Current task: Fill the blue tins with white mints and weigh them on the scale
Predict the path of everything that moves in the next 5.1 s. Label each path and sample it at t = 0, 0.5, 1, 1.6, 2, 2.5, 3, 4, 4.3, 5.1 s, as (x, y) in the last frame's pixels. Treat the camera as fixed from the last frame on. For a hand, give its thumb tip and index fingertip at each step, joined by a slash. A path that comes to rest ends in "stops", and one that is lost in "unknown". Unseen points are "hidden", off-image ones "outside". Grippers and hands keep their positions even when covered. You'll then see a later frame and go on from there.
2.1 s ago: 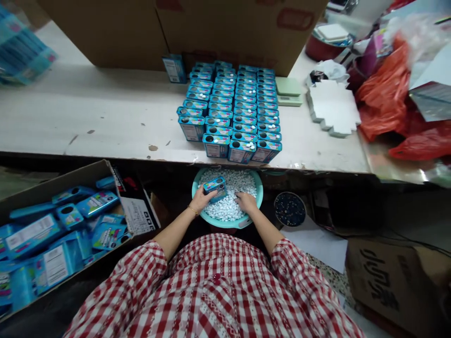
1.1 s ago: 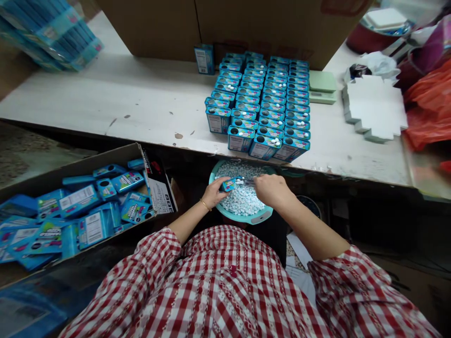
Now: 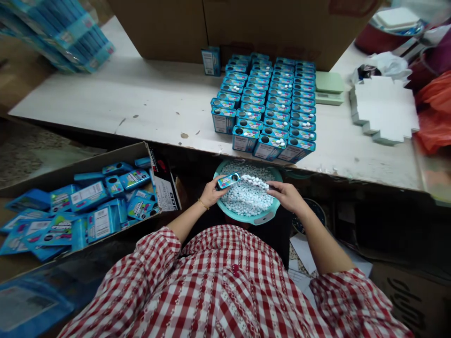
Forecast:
blue mint tin: (228, 181) (232, 183) (231, 182) (227, 182) (231, 186) (228, 184) (227, 185) (225, 186) (219, 177) (221, 127)
metal scoop: (258, 183) (257, 183) (253, 194) (254, 182) (252, 184) (250, 192) (255, 184) (264, 194) (262, 198) (258, 203)
left hand: (229, 188)/(227, 178) (233, 190)/(231, 179) (232, 186)/(229, 178) (229, 189)/(226, 178) (233, 192)/(233, 180) (230, 191)/(227, 181) (228, 192)/(227, 180) (224, 193)/(223, 180) (224, 185)/(215, 171) (218, 138)/(213, 130)
right hand: (267, 191)/(263, 184) (267, 188)/(266, 185) (255, 197)/(253, 192) (267, 188)/(262, 182) (263, 189)/(260, 182) (253, 194)/(253, 191) (264, 192)/(261, 185) (272, 200)/(270, 194) (270, 203)/(268, 197) (265, 207)/(262, 203)

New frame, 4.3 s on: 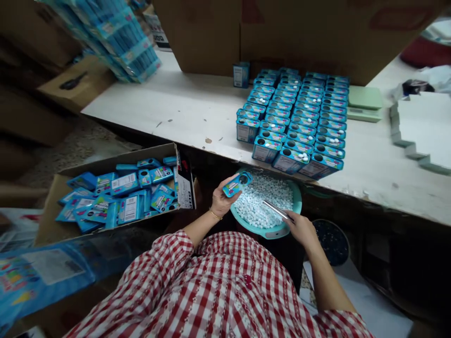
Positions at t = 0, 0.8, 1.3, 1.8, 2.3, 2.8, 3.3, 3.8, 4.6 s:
blue mint tin: (237, 184) (244, 136) stops
blue mint tin: hidden hidden hidden hidden (204, 180) (248, 198) (247, 188) (249, 192) (245, 188)
metal scoop: (277, 211) (272, 216) (279, 210) (273, 212) (277, 209) (265, 202) (275, 196) (266, 194) (264, 200)
left hand: (241, 192)/(234, 177) (240, 147)/(236, 138) (178, 182)/(171, 171) unknown
right hand: (285, 218)/(283, 212) (279, 222)/(276, 217) (285, 216)/(288, 212) (279, 219)/(279, 215) (286, 216)/(285, 211) (263, 205)/(263, 200) (281, 206)/(278, 198) (275, 199)/(274, 194) (267, 204)/(265, 200)

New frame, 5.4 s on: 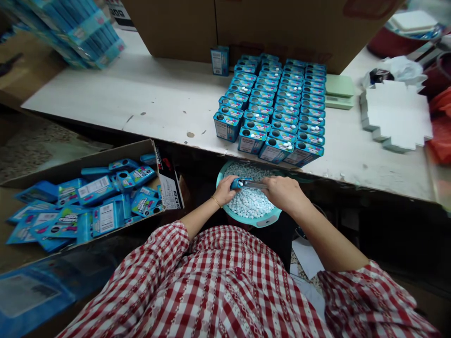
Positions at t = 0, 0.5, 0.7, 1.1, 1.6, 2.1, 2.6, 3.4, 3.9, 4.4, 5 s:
blue mint tin: (237, 184) (239, 187) (231, 181) (234, 183) (235, 184) (239, 188) (235, 184) (223, 154) (225, 130) stops
metal scoop: (256, 185) (254, 194) (253, 191) (258, 184) (253, 184) (252, 194) (260, 188) (274, 188) (269, 202) (265, 199) (263, 198)
left hand: (240, 190)/(241, 180) (241, 188)/(236, 181) (232, 186)/(228, 178) (236, 189)/(235, 178) (237, 190)/(238, 180) (240, 188)/(236, 181) (235, 191)/(233, 180) (225, 163)/(220, 152) (226, 140)/(220, 125) (180, 149)/(169, 138) (121, 178)/(114, 169)
right hand: (265, 188)/(265, 185) (255, 198)/(254, 195) (258, 198)/(258, 192) (268, 192)/(264, 186) (262, 188)/(262, 186) (253, 197)/(252, 193) (269, 196)/(265, 189) (285, 198)/(281, 191) (276, 212)/(274, 206) (269, 209)/(271, 203) (268, 206)/(269, 200)

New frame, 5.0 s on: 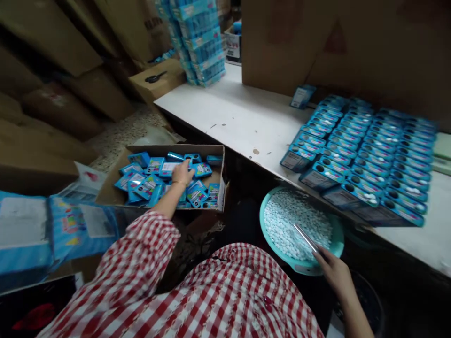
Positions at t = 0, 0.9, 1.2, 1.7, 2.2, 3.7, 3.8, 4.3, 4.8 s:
blue mint tin: (171, 169) (247, 242) (240, 239) (259, 221) (268, 223) (281, 214) (285, 217) (284, 208) (290, 214)
metal scoop: (309, 241) (314, 244) (317, 250) (305, 240) (296, 233) (307, 237) (299, 232) (310, 223) (311, 222)
left hand: (194, 169)/(192, 161) (249, 251)/(259, 236) (250, 237)/(253, 224) (260, 214)/(258, 205) (271, 217)/(265, 206) (284, 214)/(277, 203) (287, 216)/(279, 205) (282, 215)/(280, 203) (286, 220)/(292, 211)
right hand: (315, 253)/(315, 247) (323, 256)/(320, 249) (329, 264)/(323, 255) (306, 243)/(304, 238) (294, 234)/(291, 230) (318, 247)/(316, 242) (297, 233)/(296, 229) (319, 237)/(317, 231) (326, 232)/(324, 231)

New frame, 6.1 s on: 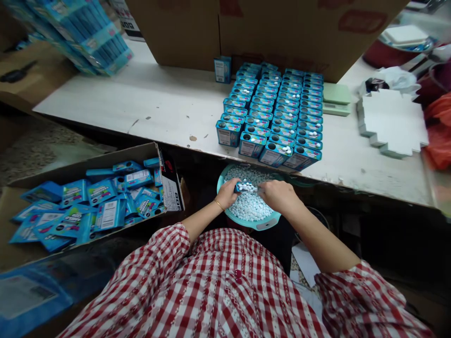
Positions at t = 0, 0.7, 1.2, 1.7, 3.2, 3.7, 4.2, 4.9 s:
blue mint tin: (239, 187) (238, 189) (236, 185) (238, 187) (253, 142) stops
metal scoop: (251, 188) (251, 197) (257, 189) (257, 190) (266, 203) stops
pale green digital scale: (337, 99) (337, 99) (337, 99) (337, 99) (337, 99) (336, 98) (333, 153) (337, 154)
left hand: (240, 194)/(243, 184) (239, 189)/(233, 180) (236, 193)/(236, 182) (235, 194)/(238, 184) (232, 155)/(212, 132) unknown
right hand: (259, 192)/(260, 191) (251, 199)/(250, 196) (266, 196)/(263, 191) (266, 194)/(265, 191) (337, 133)/(350, 129) (321, 96)/(340, 90) (332, 147)/(351, 143) (339, 177)/(338, 169)

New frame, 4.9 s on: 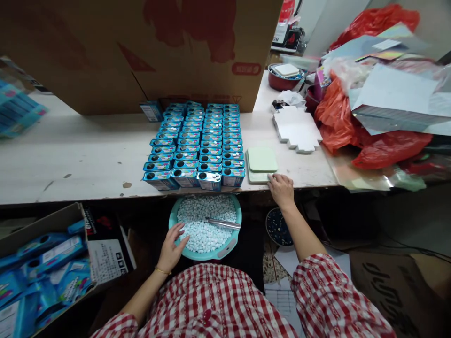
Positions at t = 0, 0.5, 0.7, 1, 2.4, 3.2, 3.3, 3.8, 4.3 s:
blue mint tin: (233, 177) (233, 177) (233, 177) (232, 176) (266, 175) (263, 153) stops
left hand: (188, 235)/(186, 225) (189, 223)/(187, 213) (194, 220)/(194, 212) (203, 221)/(204, 215) (220, 216)/(221, 212) (219, 212)/(219, 209) (218, 210)/(218, 207) (219, 185)/(219, 178) (222, 196)/(225, 189)
right hand: (270, 183)/(268, 176) (274, 185)/(272, 181) (259, 190)/(257, 189) (236, 180)/(234, 170) (276, 176)/(270, 173) (269, 149)/(265, 143) (282, 144)/(280, 135) (259, 197)/(256, 201) (221, 241)/(219, 239)

